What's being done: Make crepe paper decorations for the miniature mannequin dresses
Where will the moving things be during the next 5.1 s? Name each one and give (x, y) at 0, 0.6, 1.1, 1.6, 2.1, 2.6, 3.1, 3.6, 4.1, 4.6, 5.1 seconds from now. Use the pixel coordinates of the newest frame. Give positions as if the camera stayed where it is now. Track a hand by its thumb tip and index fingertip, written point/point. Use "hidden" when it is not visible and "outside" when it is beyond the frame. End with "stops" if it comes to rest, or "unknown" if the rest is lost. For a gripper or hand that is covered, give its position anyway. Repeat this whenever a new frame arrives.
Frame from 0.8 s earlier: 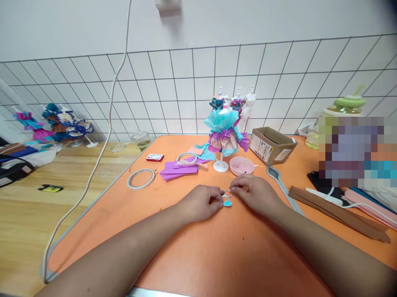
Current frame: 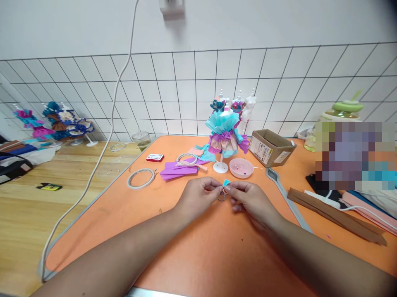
small turquoise crepe paper bow: (226, 184) (225, 185) (224, 182) (227, 188) (229, 214) (226, 210) (223, 196) (226, 182) (226, 184) (226, 184) (225, 189)
left hand: (222, 188)/(224, 190) (219, 188)/(222, 190) (219, 185)/(221, 187) (220, 188)/(223, 190) (225, 210)/(229, 211) (222, 208)/(221, 210) (217, 200)/(219, 203) (226, 188)/(226, 191) (224, 188)/(227, 192) (224, 187)/(225, 192) (224, 194)/(224, 200)
right hand: (225, 187)/(223, 191) (221, 190)/(224, 192) (227, 187)/(225, 188) (228, 197)/(225, 197) (227, 205)/(229, 206) (231, 204)/(228, 207) (231, 201)/(232, 206) (230, 187)/(229, 191) (229, 187)/(230, 187) (226, 190)/(227, 192) (225, 190)/(223, 188)

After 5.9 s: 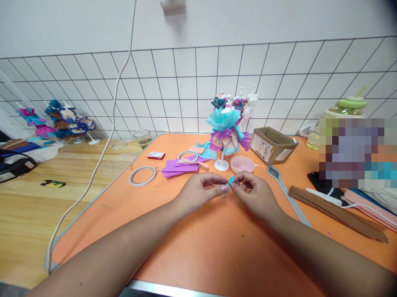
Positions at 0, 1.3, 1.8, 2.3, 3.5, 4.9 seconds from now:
small turquoise crepe paper bow: (230, 181) (225, 188) (226, 190) (226, 184) (224, 188) (224, 182)
left hand: (229, 190)/(229, 185) (228, 189)/(227, 190) (229, 191)/(220, 183) (225, 188)/(214, 178) (227, 186)/(221, 192) (226, 187)/(221, 188)
right hand: (231, 186)/(233, 187) (226, 188)/(228, 189) (227, 187)/(226, 183) (230, 182)/(227, 178) (224, 191)/(225, 193) (227, 183)/(228, 184)

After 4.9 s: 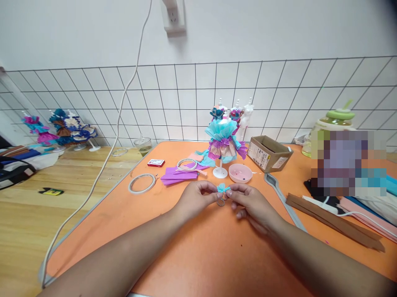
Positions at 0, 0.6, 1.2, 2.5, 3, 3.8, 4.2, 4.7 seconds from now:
small turquoise crepe paper bow: (223, 190) (223, 153) (222, 151) (221, 151) (221, 153) stops
left hand: (225, 195)/(220, 196) (215, 158)/(217, 159) (218, 158)/(218, 164) (225, 155)/(220, 163) (225, 157)/(219, 165) (224, 158)/(221, 165) (222, 159)/(219, 164) (216, 160)/(216, 165)
right hand: (225, 191)/(227, 192) (227, 152)/(228, 155) (226, 152)/(226, 154) (226, 153)/(226, 157) (226, 151)/(226, 154) (228, 158)/(222, 156) (231, 160)/(225, 155) (230, 171)/(224, 171)

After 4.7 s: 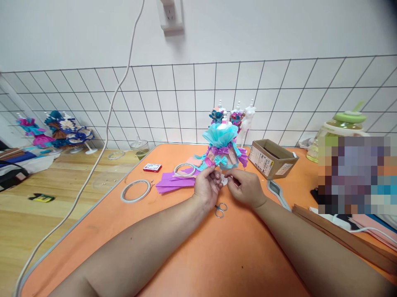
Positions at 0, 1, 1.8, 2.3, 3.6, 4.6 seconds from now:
left hand: (215, 168)/(214, 173) (214, 164)/(216, 173) (220, 171)/(219, 175) (218, 171)/(217, 178) (233, 193)/(229, 186) (172, 185)/(173, 182)
right hand: (230, 179)/(224, 179) (229, 182)/(227, 184) (219, 154)/(227, 148) (222, 148)/(230, 146) (237, 205)/(235, 204) (231, 218)/(225, 213)

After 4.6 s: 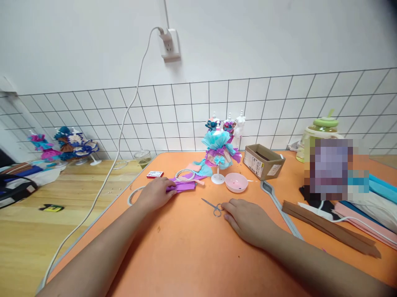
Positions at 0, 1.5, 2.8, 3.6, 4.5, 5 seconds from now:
folded purple crepe paper: (182, 186) (182, 188) (172, 185) (179, 180) stops
turquoise crepe paper strip: hidden hidden hidden (186, 188) (181, 187) (204, 222)
left hand: (175, 189)/(175, 186) (184, 181)/(185, 183) (175, 198)/(178, 200) (179, 190)/(184, 186) (179, 185)/(181, 181) (215, 238)/(217, 197)
right hand: (228, 215)/(223, 212) (238, 216)/(233, 221) (192, 185)/(189, 186) (187, 184)/(185, 178) (186, 191)/(183, 180) (214, 224)/(210, 229)

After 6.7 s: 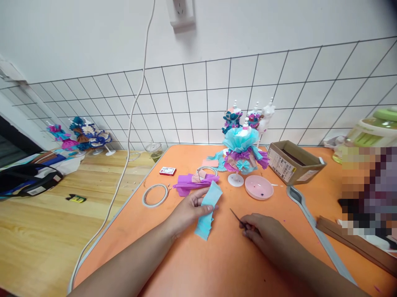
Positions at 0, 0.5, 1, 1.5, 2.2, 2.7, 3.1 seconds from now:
small metal scissors: (240, 221) (240, 254) (242, 262) (237, 258) (237, 257) (234, 256) (227, 263)
turquoise crepe paper strip: (208, 211) (221, 222) (220, 227) (219, 232) (218, 233) (218, 233) (228, 234)
left hand: (216, 209)/(215, 189) (228, 237)/(225, 195) (225, 245)/(225, 196) (224, 249)/(229, 208) (227, 239)/(228, 225) (221, 248)/(227, 203) (220, 263)/(234, 208)
right hand: (248, 232)/(246, 236) (237, 270)/(235, 266) (241, 281)/(233, 271) (240, 282)/(233, 275) (239, 278)/(231, 273) (238, 286)/(231, 268) (237, 294)/(233, 272)

